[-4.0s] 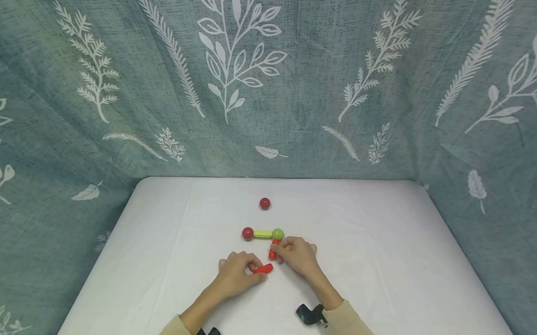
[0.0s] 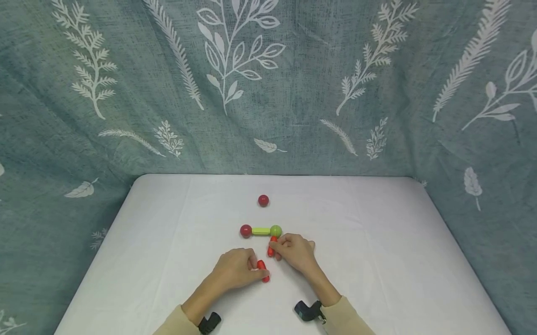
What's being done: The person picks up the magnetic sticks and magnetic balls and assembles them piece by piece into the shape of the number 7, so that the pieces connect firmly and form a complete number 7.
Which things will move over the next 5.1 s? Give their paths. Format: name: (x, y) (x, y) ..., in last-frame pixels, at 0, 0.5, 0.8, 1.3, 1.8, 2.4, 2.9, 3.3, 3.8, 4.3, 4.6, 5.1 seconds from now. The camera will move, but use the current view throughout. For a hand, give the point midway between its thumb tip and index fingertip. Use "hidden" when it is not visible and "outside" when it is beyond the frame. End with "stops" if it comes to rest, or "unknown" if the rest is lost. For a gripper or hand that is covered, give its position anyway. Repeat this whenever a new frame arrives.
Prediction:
red magnetic stick: (263, 271) (263, 264) (259, 258) (258, 256) (263, 261) (265, 263) (262, 258) stops
red magnetic ball: (263, 200) (263, 200) (263, 200) (263, 200) (263, 200) (263, 200) (263, 200) (263, 200) (263, 200) (263, 198) (262, 198) (254, 214)
left hand: (268, 268) (268, 265) (263, 260) (264, 255) (269, 259) (271, 261) (266, 244) (257, 204) (267, 193) (269, 196) (268, 196) (262, 213)

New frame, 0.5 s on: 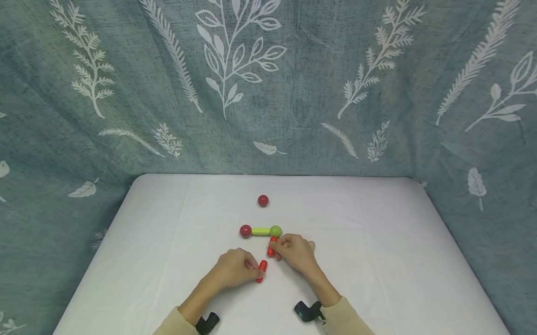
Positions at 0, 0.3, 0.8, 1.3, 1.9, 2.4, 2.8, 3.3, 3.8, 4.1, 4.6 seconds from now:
red magnetic ball: (263, 200) (263, 200) (263, 200) (263, 200) (263, 200) (263, 200) (263, 200) (263, 200) (262, 200) (262, 200) (254, 218)
left hand: (267, 270) (262, 264) (263, 259) (268, 263) (270, 265) (265, 248) (256, 207) (267, 195) (269, 199) (268, 199) (262, 217)

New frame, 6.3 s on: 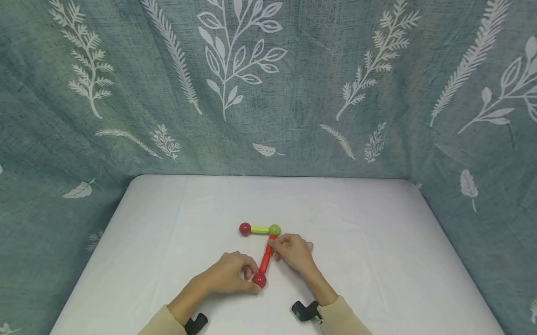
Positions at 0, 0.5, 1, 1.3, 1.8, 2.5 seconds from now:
red magnetic stick: (264, 263) (264, 263) (264, 263) (264, 263) (264, 263) (283, 249)
red magnetic ball: (259, 279) (260, 281) (260, 281) (260, 281) (260, 281) (279, 265)
red magnetic ball: (245, 229) (245, 229) (245, 229) (245, 229) (245, 229) (261, 218)
yellow-green magnetic stick: (260, 230) (260, 230) (260, 230) (260, 230) (260, 230) (275, 220)
green magnetic ball: (274, 230) (274, 230) (274, 230) (274, 230) (275, 230) (289, 219)
red magnetic stick: (270, 245) (270, 245) (270, 245) (270, 245) (270, 245) (286, 232)
left hand: (265, 279) (251, 238) (252, 227) (252, 227) (253, 227) (267, 218)
right hand: (278, 241) (282, 237) (285, 225) (283, 226) (283, 226) (298, 215)

